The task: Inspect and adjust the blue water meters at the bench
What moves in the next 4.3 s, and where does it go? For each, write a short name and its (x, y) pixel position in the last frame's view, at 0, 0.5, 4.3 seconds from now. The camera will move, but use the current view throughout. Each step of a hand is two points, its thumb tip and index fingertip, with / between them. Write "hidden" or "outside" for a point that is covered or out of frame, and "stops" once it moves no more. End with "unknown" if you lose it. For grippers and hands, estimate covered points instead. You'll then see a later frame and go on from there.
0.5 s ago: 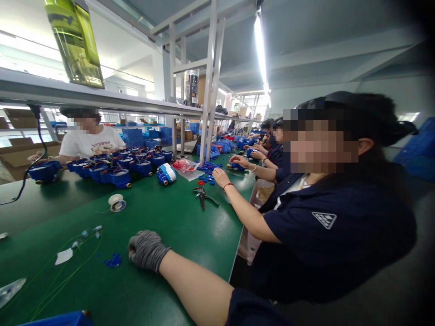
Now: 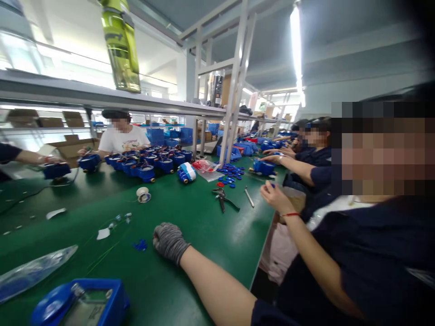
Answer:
right hand: (155, 239)/(156, 236) (157, 236)/(156, 236) (112, 307)/(97, 306)

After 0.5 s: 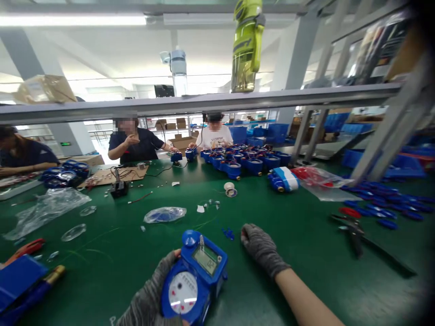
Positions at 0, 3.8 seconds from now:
blue water meter with LCD and white dial: (194, 279) (187, 286)
left hand: (192, 318)/(191, 254) (174, 311)/(178, 256)
right hand: (245, 235)/(243, 235) (219, 270)/(204, 260)

